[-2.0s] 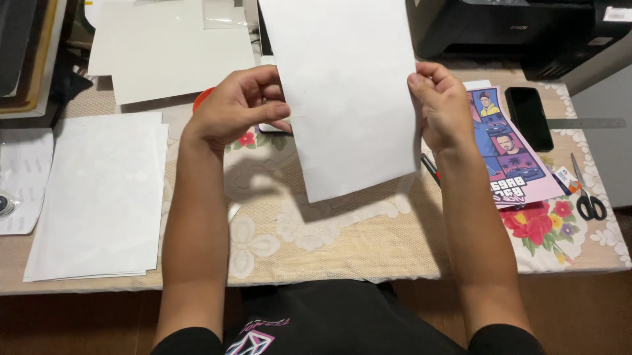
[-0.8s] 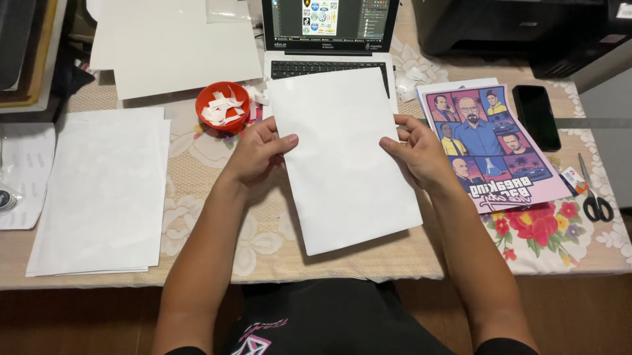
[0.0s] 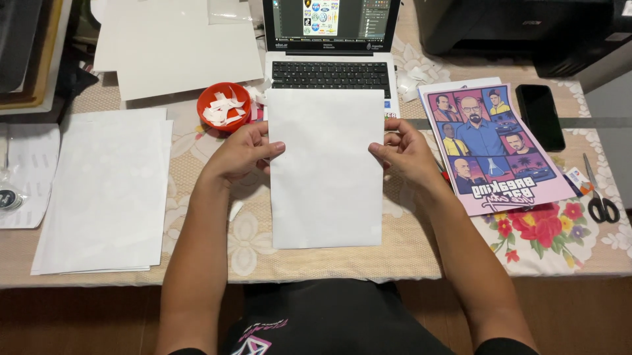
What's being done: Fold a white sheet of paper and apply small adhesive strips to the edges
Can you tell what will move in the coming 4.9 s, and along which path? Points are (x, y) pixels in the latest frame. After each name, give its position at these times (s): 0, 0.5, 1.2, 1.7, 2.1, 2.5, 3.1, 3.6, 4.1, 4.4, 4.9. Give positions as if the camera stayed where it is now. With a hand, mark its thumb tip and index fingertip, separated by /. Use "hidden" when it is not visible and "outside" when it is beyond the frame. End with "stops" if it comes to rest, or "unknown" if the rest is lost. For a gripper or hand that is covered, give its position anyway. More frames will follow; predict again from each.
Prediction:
white sheet of paper: (327, 168) (324, 165) (323, 175) (325, 184) stops
small white adhesive strip: hidden hidden hidden hidden hidden (233, 90) (337, 155) (338, 161) (342, 165) stops
left hand: (282, 148)/(285, 136) (292, 138)/(280, 117) (294, 154)/(271, 131) (227, 110)/(221, 104) (238, 108)/(238, 101) (229, 86)/(230, 85) (331, 153)/(335, 152) (332, 156)/(335, 157) (335, 167)/(338, 170) stops
right hand: (373, 149)/(381, 130) (369, 146)/(377, 126) (365, 159)/(374, 139) (367, 155)/(376, 141) (369, 155)/(375, 142) (369, 153)/(375, 141) (343, 163)/(345, 153) (347, 160)/(344, 156) (347, 162)/(348, 154) (340, 170)/(342, 162) (339, 172)/(342, 166)

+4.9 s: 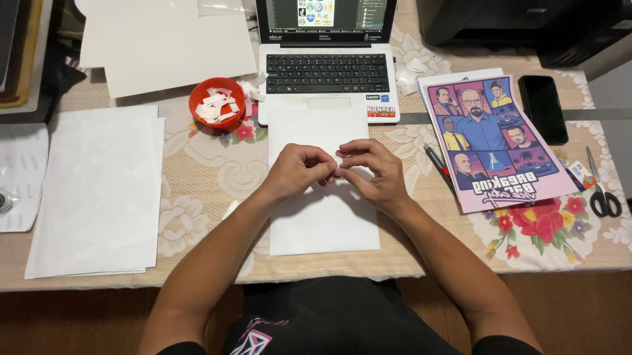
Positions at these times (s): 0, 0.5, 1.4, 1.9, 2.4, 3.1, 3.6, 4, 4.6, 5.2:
small white adhesive strip: (338, 165) (337, 164) (377, 125) (373, 127) (370, 129) (369, 132) (384, 130) (385, 107) (372, 103) (366, 101)
small strip of backing paper: hidden hidden (266, 82) (272, 81) (284, 66) (453, 84) (453, 84) hidden hidden hidden
left hand: (335, 168)/(337, 168) (336, 169)/(336, 168) (257, 100)/(259, 90) (269, 89)/(260, 72) (272, 65)/(277, 56) (352, 86)/(356, 76) (322, 119)/(321, 106) (325, 123)/(330, 111) (309, 127)/(329, 103) (334, 126)/(341, 109)
right hand: (337, 170)/(340, 164) (337, 170)/(339, 165) (381, 128)/(377, 130) (381, 129)/(375, 131) (375, 133)/(367, 135) (374, 135)/(367, 136) (385, 133)/(373, 133) (393, 106)/(399, 91) (381, 93)/(363, 78) (375, 104)/(358, 90)

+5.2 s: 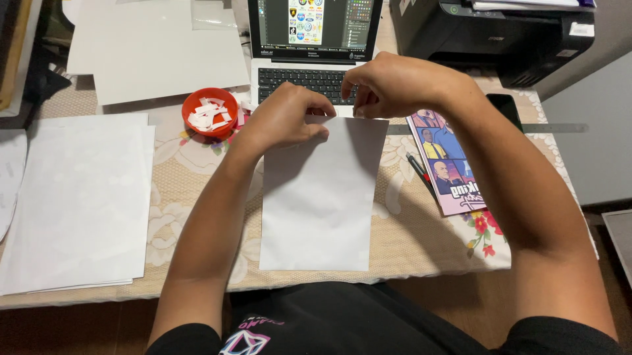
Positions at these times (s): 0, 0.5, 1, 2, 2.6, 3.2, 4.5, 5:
white sheet of paper: (319, 193) (319, 192) (319, 193) (317, 194) (319, 194) (318, 190) (336, 209) (332, 198)
left hand: (327, 134)/(333, 118) (342, 127)/(335, 117) (335, 126)/(336, 118) (337, 120)/(335, 118) (339, 118)/(337, 118) (333, 112)/(331, 112) (268, 192)/(265, 178) (200, 124)/(197, 117)
right hand: (365, 114)/(349, 101) (363, 123)/(351, 106) (361, 131)/(357, 119) (355, 131)/(353, 106) (352, 128)/(354, 127) (351, 125)/(354, 124) (340, 155)/(333, 155) (330, 159)/(329, 148)

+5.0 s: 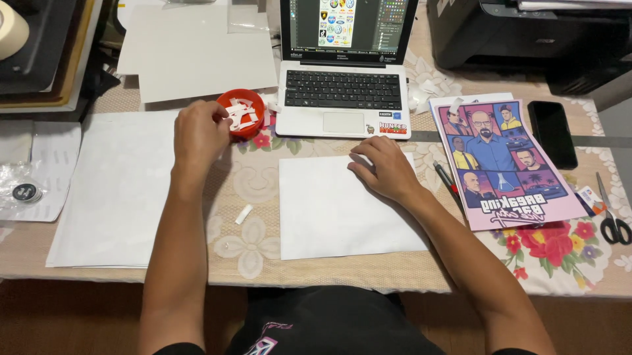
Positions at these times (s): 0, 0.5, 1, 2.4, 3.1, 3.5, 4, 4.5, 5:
small white adhesive strip: hidden hidden (294, 132) (345, 173) (346, 169) (336, 164) (325, 156) (302, 142) (306, 149)
left hand: (229, 124)/(227, 118) (241, 121)/(228, 110) (295, 135)/(290, 132) (344, 174)/(348, 169) (344, 173)/(349, 166) (326, 157)/(331, 165) (315, 150)/(321, 153) (289, 136)/(297, 135) (298, 150)/(305, 144)
right hand: (352, 165)/(352, 153) (356, 165)/(356, 157) (349, 165)/(349, 157) (348, 174)/(347, 175) (346, 173)/(349, 173) (359, 163)/(360, 165) (425, 114)/(435, 107) (330, 212)/(330, 151) (332, 199)/(336, 156)

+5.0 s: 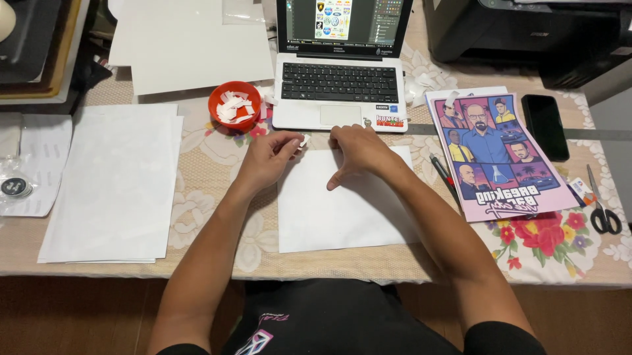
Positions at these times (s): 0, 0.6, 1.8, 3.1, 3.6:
left hand: (296, 142)/(302, 136) (296, 146)/(296, 132) (302, 134)/(288, 137) (299, 141)/(281, 146) (298, 141)/(279, 144)
right hand: (330, 192)/(333, 149) (354, 194)/(353, 151) (357, 175)/(370, 150) (362, 188)/(375, 182) (357, 189)/(380, 189)

